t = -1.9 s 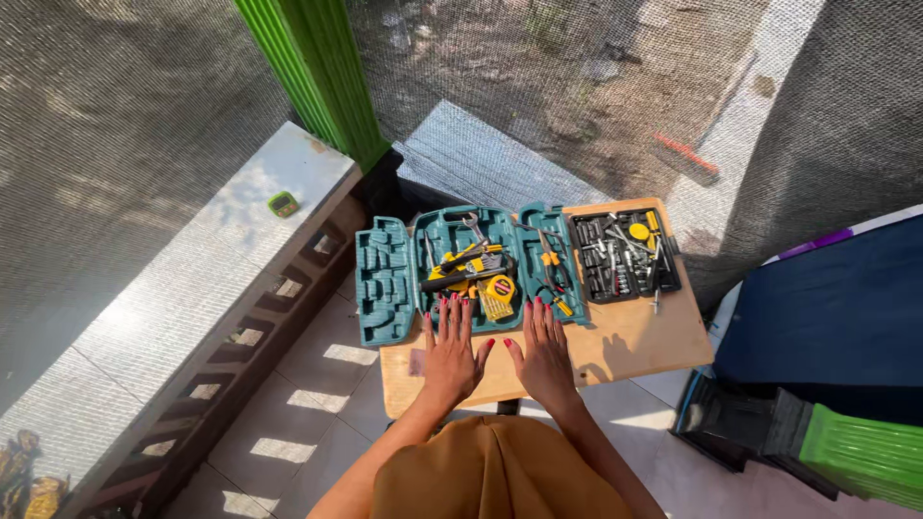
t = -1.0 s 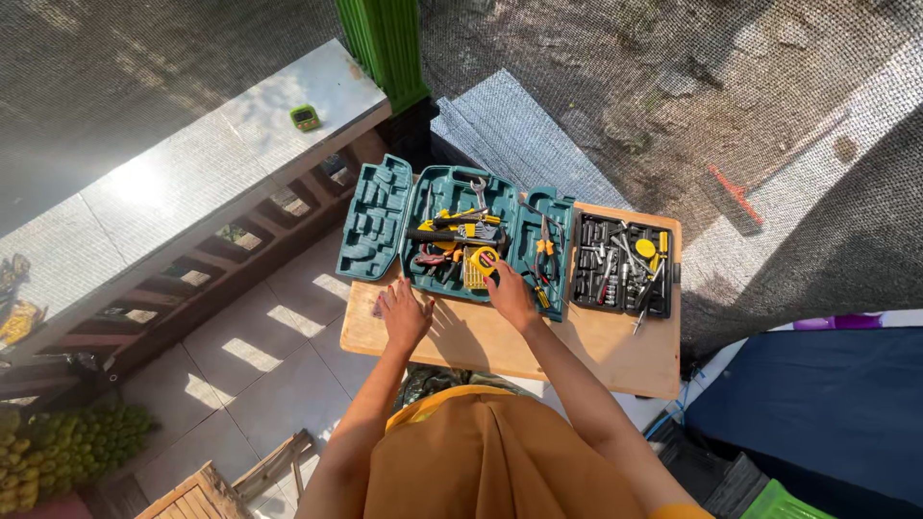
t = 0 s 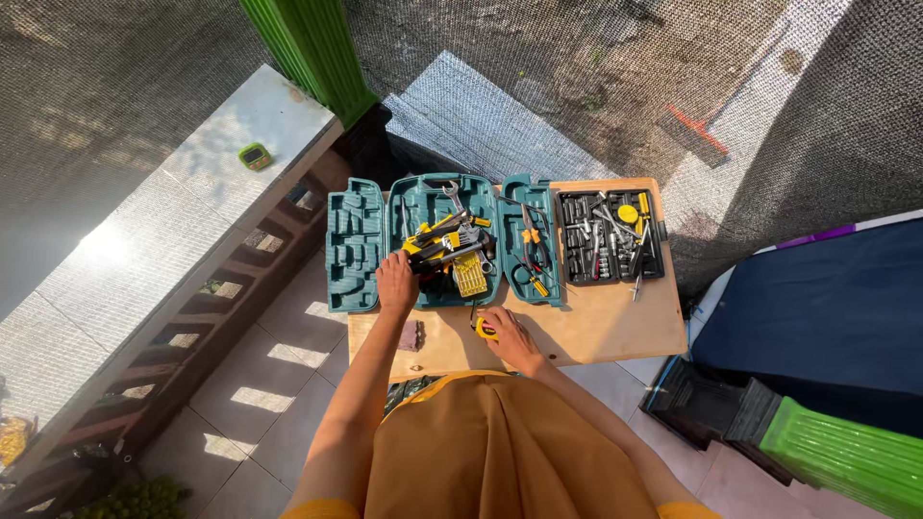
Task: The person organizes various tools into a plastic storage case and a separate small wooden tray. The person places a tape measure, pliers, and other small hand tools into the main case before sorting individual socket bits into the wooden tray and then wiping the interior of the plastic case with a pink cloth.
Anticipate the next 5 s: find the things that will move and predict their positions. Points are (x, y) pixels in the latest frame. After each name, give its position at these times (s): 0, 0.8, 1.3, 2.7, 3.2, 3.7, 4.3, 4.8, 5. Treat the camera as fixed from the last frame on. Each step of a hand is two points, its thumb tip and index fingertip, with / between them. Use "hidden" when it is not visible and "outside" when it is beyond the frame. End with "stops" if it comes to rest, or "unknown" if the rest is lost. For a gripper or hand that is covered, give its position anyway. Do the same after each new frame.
black-handled hammer: (447, 258) (451, 277) (461, 321) (484, 336) stops
small yellow hacksaw: (428, 244) (428, 244) (428, 244) (428, 244) (424, 243) (438, 247) (453, 267) (454, 299) (458, 319)
black-handled adjustable wrench: hidden hidden hidden (433, 253) (434, 249) (449, 249) (475, 261) (475, 292) (493, 305)
left hand: (418, 273)/(405, 256) (431, 300)/(422, 292) (442, 335)/(435, 325) (429, 311)/(415, 286) (433, 319)/(422, 291) (434, 320)/(421, 288) (438, 313)/(422, 291) (451, 298)/(448, 288) (450, 312)/(447, 300)
right hand: (488, 340)/(481, 314) (484, 322)/(485, 297) (485, 321)/(481, 310) (452, 254)/(446, 230) (453, 255)/(449, 236) (465, 260)/(463, 246) (484, 274)/(482, 260) (489, 306)/(483, 293) (506, 315)/(497, 303)

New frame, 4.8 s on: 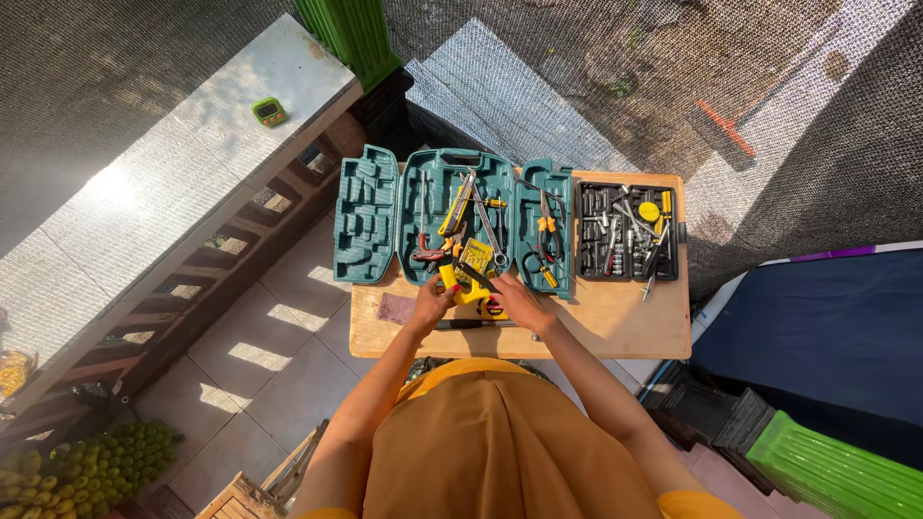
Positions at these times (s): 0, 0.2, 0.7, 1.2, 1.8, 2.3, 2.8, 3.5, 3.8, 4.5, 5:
small yellow hacksaw: (461, 285) (464, 306) (455, 318) (457, 318) (461, 307) stops
black-handled adjustable wrench: (483, 280) (500, 294) (522, 308) (523, 306) hidden hidden hidden (529, 303) stops
yellow precision screwdriver case: (476, 257) (476, 257) (476, 257) (476, 257) (476, 257) (472, 257) (473, 259) (542, 263) (569, 289) (594, 302) (593, 302)
left hand: (459, 284)/(456, 273) (455, 297)/(453, 285) (452, 312)/(436, 295) (452, 316)/(442, 298) (449, 280)/(434, 252) (452, 276)/(438, 243) (445, 279)/(437, 247) (444, 276)/(438, 255) (445, 275)/(440, 255) (436, 262)/(433, 250) (428, 271)/(422, 266)
right hand: (496, 295)/(492, 281) (513, 306)/(505, 293) (537, 321)/(534, 306) (536, 317)/(534, 305) (501, 281)/(502, 260) (468, 278)/(480, 234) (472, 253)/(480, 238) (558, 262)/(549, 258) (586, 287)/(574, 283) (605, 288)/(608, 283) (581, 267)/(573, 254)

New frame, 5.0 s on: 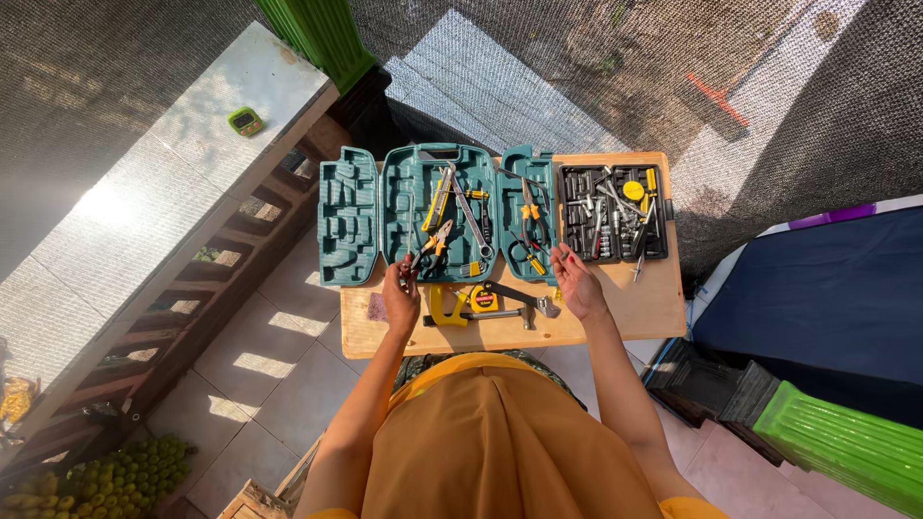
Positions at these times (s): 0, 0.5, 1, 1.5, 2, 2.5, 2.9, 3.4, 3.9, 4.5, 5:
red T-handle screwdriver: (407, 268) (414, 279) (427, 288) (433, 297) (450, 309) stops
orange and black long-nose pliers: (531, 211) (531, 211) (531, 211) (531, 211) (531, 211) (531, 211) (531, 211) (533, 223) (545, 330) (565, 316) (566, 319)
left hand: (414, 272)/(407, 267) (421, 289)/(418, 281) (429, 305)/(431, 293) (434, 313)/(439, 305) (435, 326)/(442, 325) (455, 330)/(460, 320) (459, 337)/(461, 308) (457, 333)/(456, 312) (458, 319)/(459, 301) (452, 329)/(460, 315) (453, 327)/(446, 302)
right hand: (567, 256)/(559, 243) (582, 252)/(586, 246) (591, 240)/(594, 231) (586, 246)/(595, 233) (490, 308)/(480, 298) (499, 312)/(500, 307) (514, 253)/(533, 230) (522, 236)/(537, 210) (550, 344)/(544, 320) (534, 331)/(532, 315) (506, 322)/(501, 314)

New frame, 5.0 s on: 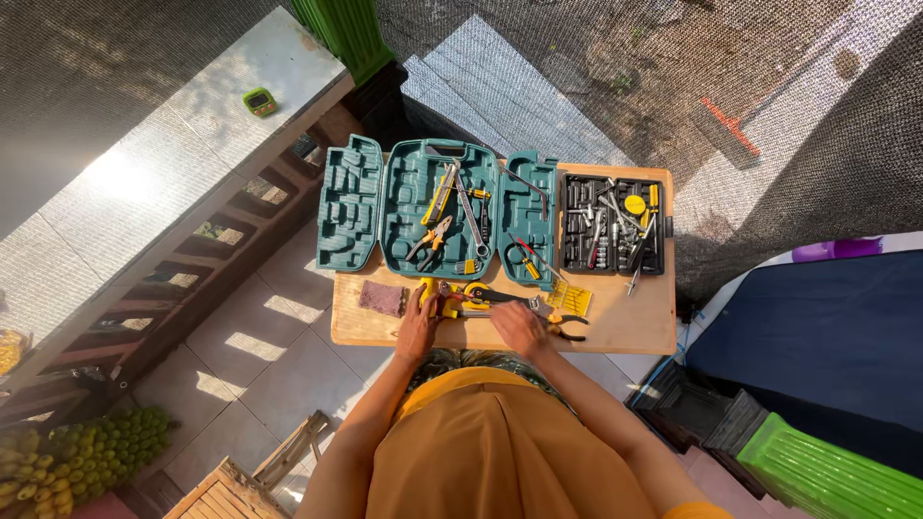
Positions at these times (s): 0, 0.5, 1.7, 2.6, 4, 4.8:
yellow and black utility knife: (438, 196) (438, 196) (438, 196) (452, 187) (451, 250) (483, 312)
silver combination wrench: (470, 216) (470, 216) (470, 216) (476, 207) (481, 199) (496, 211)
small yellow-handled screwdriver: (531, 270) (534, 262) (544, 288) hidden hidden hidden
dark L-shaped socket wrench: (528, 183) (528, 183) (529, 178) (484, 191) hidden hidden
left hand: (441, 319)/(436, 293) (437, 329)/(426, 295) (452, 248)/(439, 199) (450, 216)/(441, 198) (439, 290)/(437, 259) (452, 326)/(474, 306)
right hand: (494, 320)/(490, 310) (532, 256)/(533, 251) (534, 192)/(543, 167) (471, 220)/(491, 181) (481, 214)/(495, 219) (500, 234)/(510, 234)

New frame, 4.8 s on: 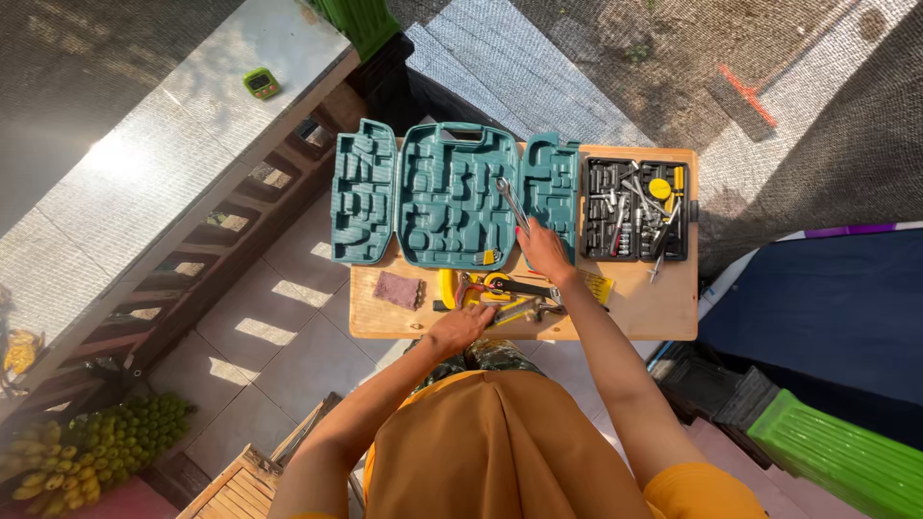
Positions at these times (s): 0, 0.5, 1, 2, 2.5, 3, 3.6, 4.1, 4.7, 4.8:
yellow and black utility knife: (508, 314) (529, 333) stops
silver combination wrench: (515, 208) (525, 285) (510, 301) (517, 314) stops
hex key set in yellow holder: (489, 257) (489, 257) (489, 257) (489, 257) (489, 257) (491, 257) (499, 286) hidden hidden hidden
left hand: (472, 325)/(494, 305) (500, 332)/(514, 319) (478, 325)/(495, 309) (466, 323)/(481, 297) (469, 322)/(476, 296) (465, 328)/(460, 292) (466, 329)/(467, 287) (474, 323)/(485, 287) (464, 322)/(475, 290) (468, 326)/(477, 290)
right hand: (519, 232)/(528, 231) (531, 300)/(537, 286) (518, 309)/(517, 295) (519, 312)/(523, 299) (542, 282)/(542, 278) (496, 262)/(489, 251) (493, 290)/(496, 270) (495, 327)/(506, 280) (484, 327)/(493, 282) (491, 326)/(497, 286)

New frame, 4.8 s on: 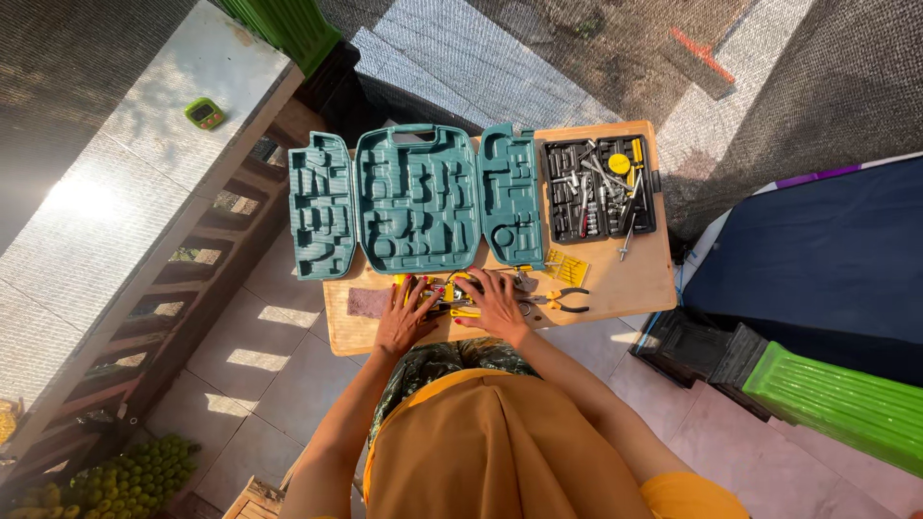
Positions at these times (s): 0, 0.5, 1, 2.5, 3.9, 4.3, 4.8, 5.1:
left hand: (437, 325)/(440, 288) (313, 265)/(266, 276) (333, 263)/(294, 252) (472, 337)/(464, 283) (446, 328)/(440, 289) (401, 334)/(384, 302) (414, 308)/(395, 279) (478, 284)/(467, 253)
right hand: (460, 322)/(461, 281) (502, 271)/(504, 263) (514, 257)/(516, 248) (545, 293)/(568, 266) (492, 248)/(497, 245) (498, 249)/(500, 248) (497, 259)/(500, 252) (570, 242)/(578, 235)

